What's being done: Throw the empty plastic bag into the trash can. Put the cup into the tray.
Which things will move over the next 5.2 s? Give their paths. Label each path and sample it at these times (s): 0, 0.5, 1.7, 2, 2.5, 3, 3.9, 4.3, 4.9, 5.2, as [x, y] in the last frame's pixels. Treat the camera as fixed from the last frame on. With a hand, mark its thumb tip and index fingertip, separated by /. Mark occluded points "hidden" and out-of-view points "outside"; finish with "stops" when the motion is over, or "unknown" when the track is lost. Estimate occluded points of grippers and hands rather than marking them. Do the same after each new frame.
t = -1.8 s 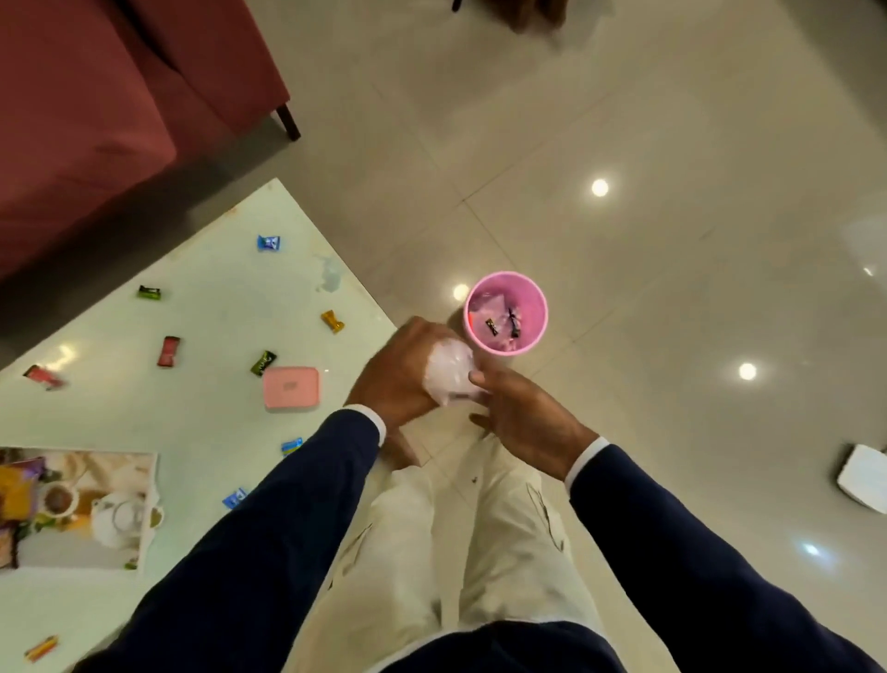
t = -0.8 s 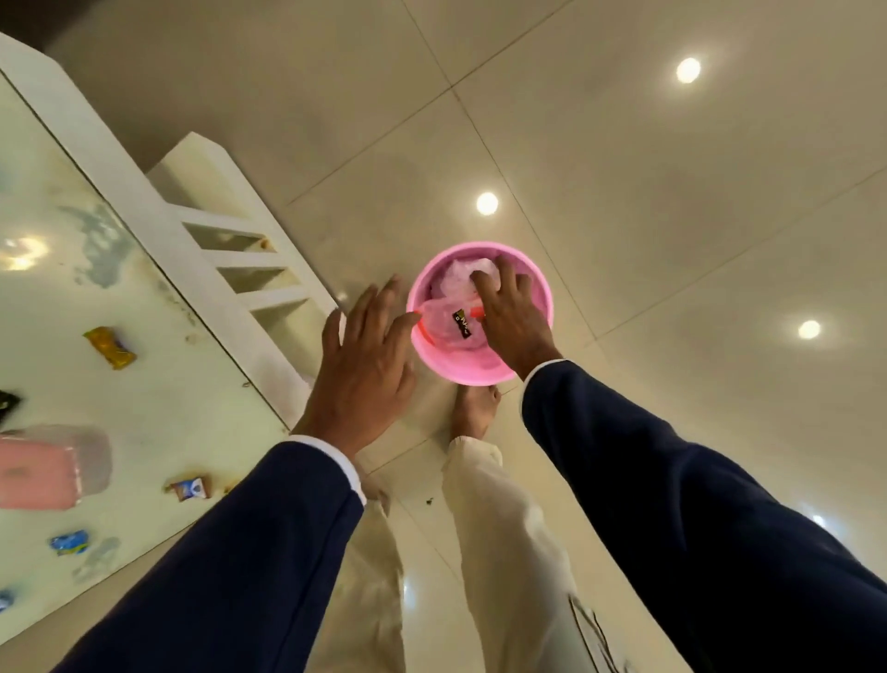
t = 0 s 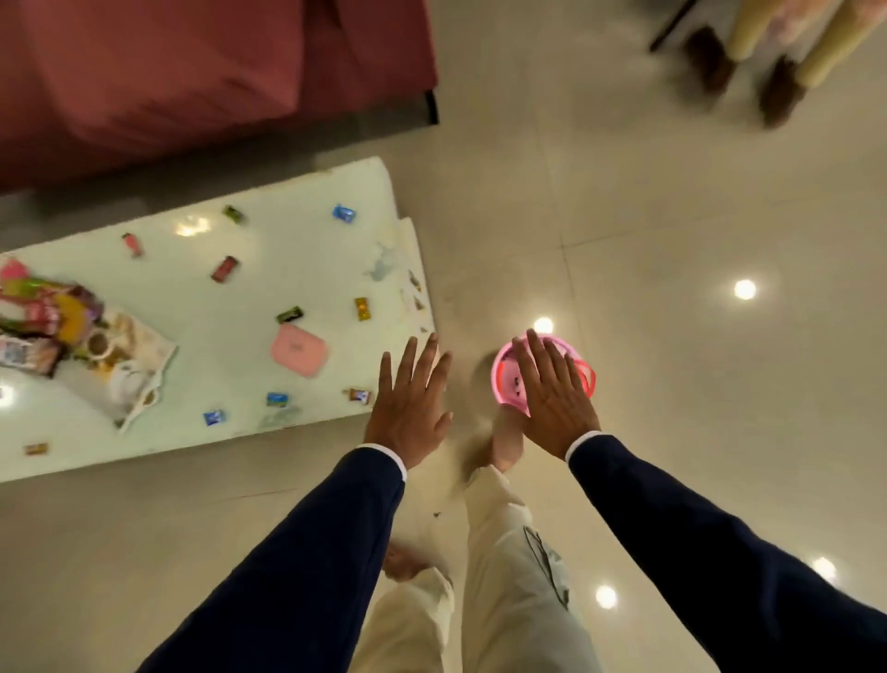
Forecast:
white mug with red pattern: hidden outside outside outside outside outside outside outside [33, 375] [45, 371]
white mug with red pattern: hidden outside outside outside outside outside outside outside [73, 336] [74, 332]
left hand: [448, 412]/[443, 351] [108, 615]/[33, 559] outside outside outside outside outside outside [28, 392]/[24, 358] [43, 383]/[30, 353]
right hand: [505, 402]/[523, 342] [166, 553]/[97, 480] outside outside outside outside outside outside [67, 360]/[55, 315] [74, 346]/[52, 311]

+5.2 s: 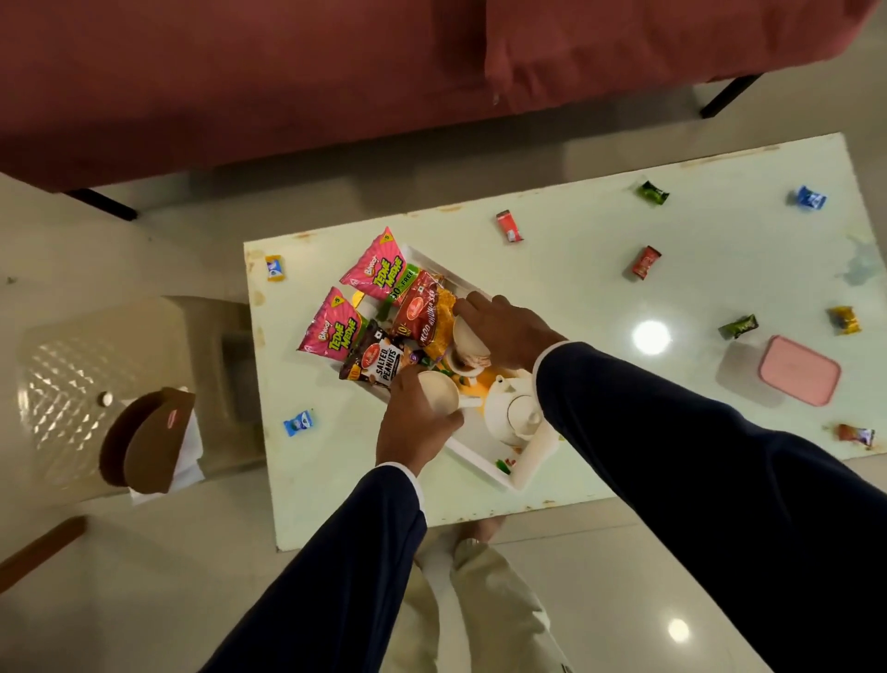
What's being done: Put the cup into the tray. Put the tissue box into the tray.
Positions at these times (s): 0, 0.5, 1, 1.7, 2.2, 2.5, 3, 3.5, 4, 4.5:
brown tissue holder: [148, 440] [148, 440] [148, 440] [143, 442] [159, 426] [74, 495] [96, 559] [121, 561] [302, 669] outside
white paper tissues: [186, 458] [186, 458] [186, 458] [186, 458] [186, 458] [186, 436] [215, 428] [221, 446] hidden hidden
left hand: [463, 412]/[421, 367] [460, 410]/[417, 366] [458, 406]/[409, 357] [136, 488]/[87, 472] [116, 449]/[110, 437] [12, 521]/[27, 507] [45, 582]/[45, 569] [24, 606]/[49, 568] outside unknown
right hand: [490, 360]/[461, 310] [500, 363]/[463, 314] [477, 360]/[436, 302] [229, 502]/[216, 492] [182, 483]/[175, 474] [138, 456]/[205, 406] [172, 445]/[216, 409] [169, 486]/[186, 465] unknown

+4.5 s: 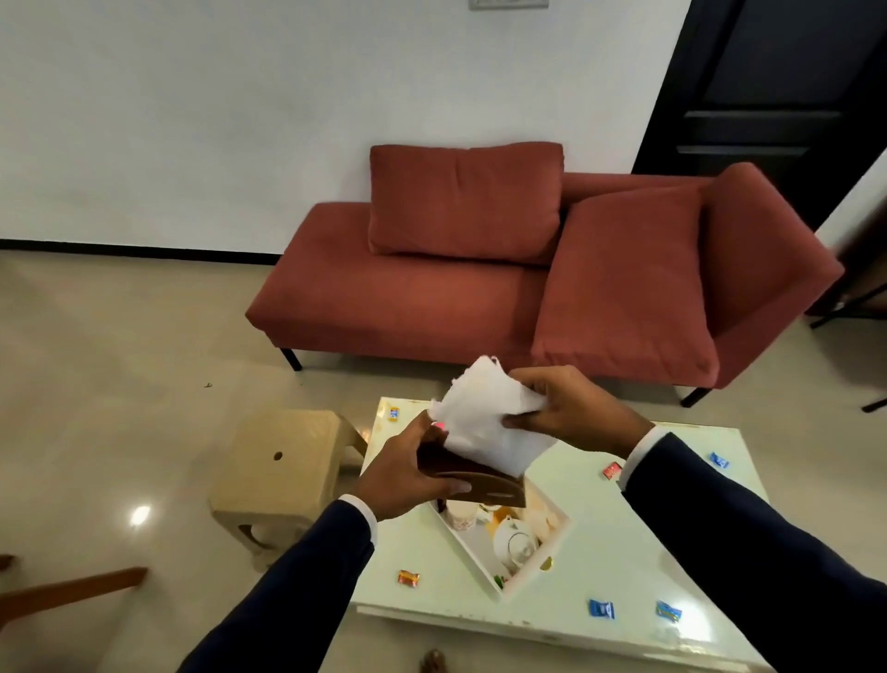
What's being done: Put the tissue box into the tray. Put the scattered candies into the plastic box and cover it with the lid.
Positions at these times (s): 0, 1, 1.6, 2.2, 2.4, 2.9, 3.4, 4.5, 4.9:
brown tissue holder: [474, 477] [506, 436] [545, 531] [521, 542] [518, 537] [558, 503] stops
white paper tissues: [489, 418] [492, 403] [543, 513] [519, 533] [519, 531] [561, 496] stops
white printed tray with snack packets: [492, 516] [492, 516] [492, 516] [492, 516] [492, 516] [492, 516] [486, 495] [509, 491] [510, 491]
left hand: [470, 482]/[453, 421] [498, 428]/[479, 376] [555, 532]/[533, 503] [519, 551]/[505, 529] [518, 546]/[500, 519] [430, 439]/[427, 431] [446, 414]/[446, 440] [443, 458]/[434, 462] [521, 497]/[529, 479]
right hand: [501, 421]/[498, 405] [513, 399]/[499, 383] [574, 522]/[554, 496] [540, 527]/[520, 513] [546, 525]/[528, 498] [541, 525]/[545, 553] [550, 528]/[543, 553] [586, 480]/[595, 497] [632, 544]/[634, 525]

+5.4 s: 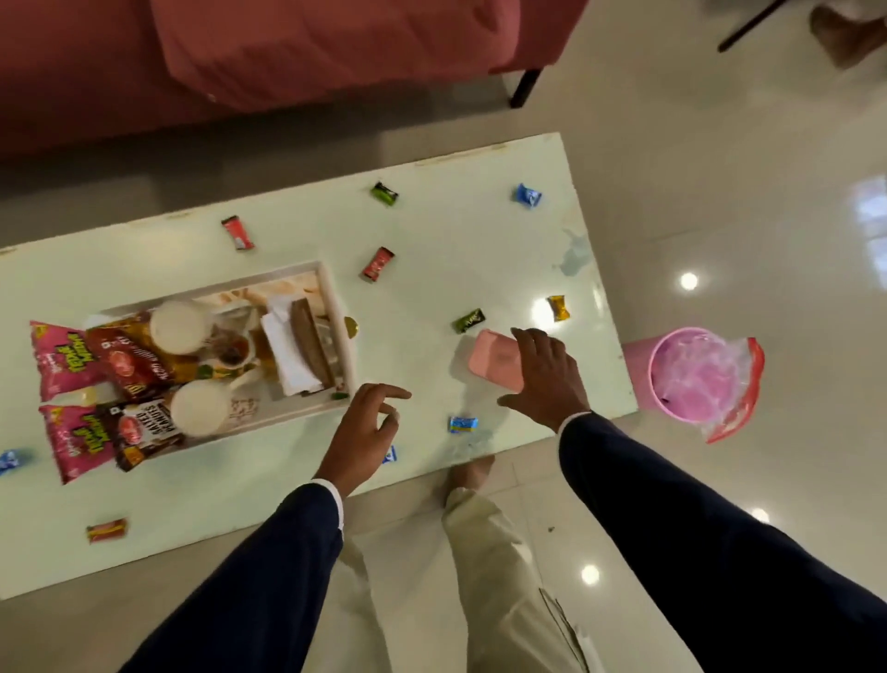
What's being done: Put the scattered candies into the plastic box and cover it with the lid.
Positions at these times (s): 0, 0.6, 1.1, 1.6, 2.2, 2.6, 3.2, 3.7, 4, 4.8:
small clear plastic box: [496, 364] [463, 374] [462, 373] [460, 371] [461, 365] [463, 356] stops
pink plastic lid: [499, 359] [484, 366] [515, 371] [530, 350] stops
orange-brown wrapped candy: [107, 529] [107, 529] [107, 529] [107, 529] [107, 529] [107, 529] [107, 529] [95, 533] [87, 530] [55, 596]
blue wrapped candy: [8, 461] [8, 461] [8, 461] [8, 461] [8, 461] [8, 461] [8, 461] [8, 461] [7, 456] outside
left hand: [393, 415]/[412, 399] [456, 356]/[455, 357] [444, 341]/[469, 352] [437, 343]/[468, 351] [446, 366]/[423, 355] [372, 432]/[378, 418] outside outside [8, 488]/outside outside
right hand: [501, 405]/[518, 334] [478, 407]/[492, 357] [540, 393]/[516, 396] [540, 367]/[554, 377] [497, 378]/[495, 354] [467, 409]/[465, 386] [46, 564]/[29, 563] [89, 551]/[84, 512] [80, 545]/[77, 537] [66, 588]/[77, 587]

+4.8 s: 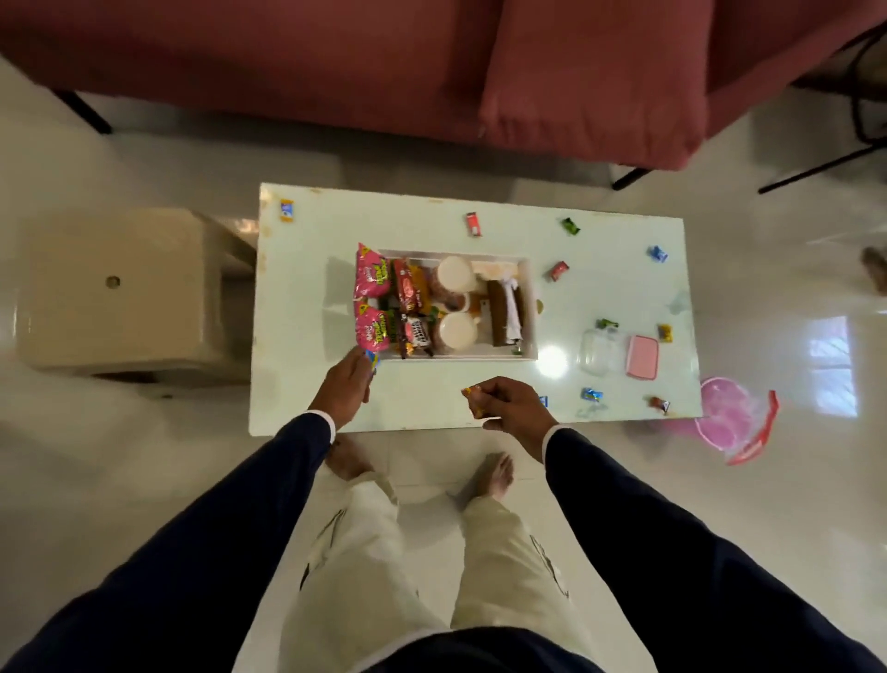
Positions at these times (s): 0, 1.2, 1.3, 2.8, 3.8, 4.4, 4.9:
orange-brown wrapped candy: [471, 395] [642, 342] [642, 342] hidden hidden hidden hidden
blue wrapped candy: [370, 358] [630, 352] [630, 352] hidden hidden hidden hidden
yellow and blue wrapped candy: [287, 210] [287, 210] [287, 210] [287, 210] [521, 304] [633, 343] hidden
light red wrapped candy: [473, 223] [473, 223] [473, 223] [471, 220] [579, 320] [627, 351] [627, 351]
left hand: [365, 360]/[368, 377] [600, 361]/[600, 355] [583, 353]/[588, 352] [292, 270]/[288, 266] [523, 304]/[521, 292] [631, 345]/[629, 331] [549, 416]/[556, 392]
right hand: [472, 394]/[471, 397] [659, 373]/[654, 364] [648, 370]/[642, 362] [464, 227]/[472, 209] [587, 319]/[584, 322] [645, 363]/[646, 357] [603, 417]/[602, 394]

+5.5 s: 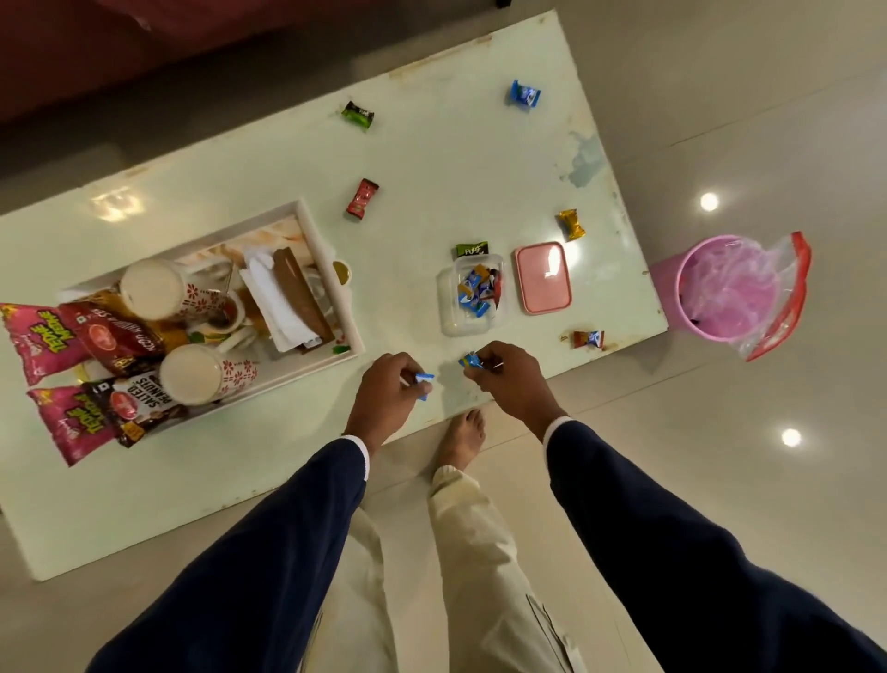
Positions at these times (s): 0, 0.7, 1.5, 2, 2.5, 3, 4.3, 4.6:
blue wrapped candy: [421, 380] [478, 297] hidden hidden hidden hidden hidden hidden
blue and green wrapped candy: [471, 361] [489, 292] hidden hidden hidden hidden hidden hidden
dark green wrapped candy: [471, 250] [471, 250] [471, 250] [479, 253] [464, 291] [473, 309] stops
brown and white wrapped candy: [588, 339] [588, 339] [603, 307] [533, 296] [499, 291] hidden hidden hidden
dark red wrapped candy: [362, 198] [362, 198] [362, 198] [362, 198] [362, 198] [362, 198] [473, 287] hidden
gold wrapped candy: [570, 223] [570, 223] [570, 223] [570, 223] [570, 223] [569, 219] [491, 274] [491, 274]
left hand: [424, 387]/[418, 382] [452, 306]/[453, 288] [469, 240]/[475, 227] [472, 244]/[477, 243] [461, 287]/[459, 283] [385, 245]/[373, 225] [495, 292]/[465, 282] [440, 203]/[422, 206]
right hand: [468, 370]/[478, 366] [534, 324]/[534, 315] [594, 314]/[619, 307] [528, 301]/[539, 295] [504, 293]/[503, 286] [562, 228]/[570, 209] [508, 260]/[513, 260] [536, 193]/[533, 188]

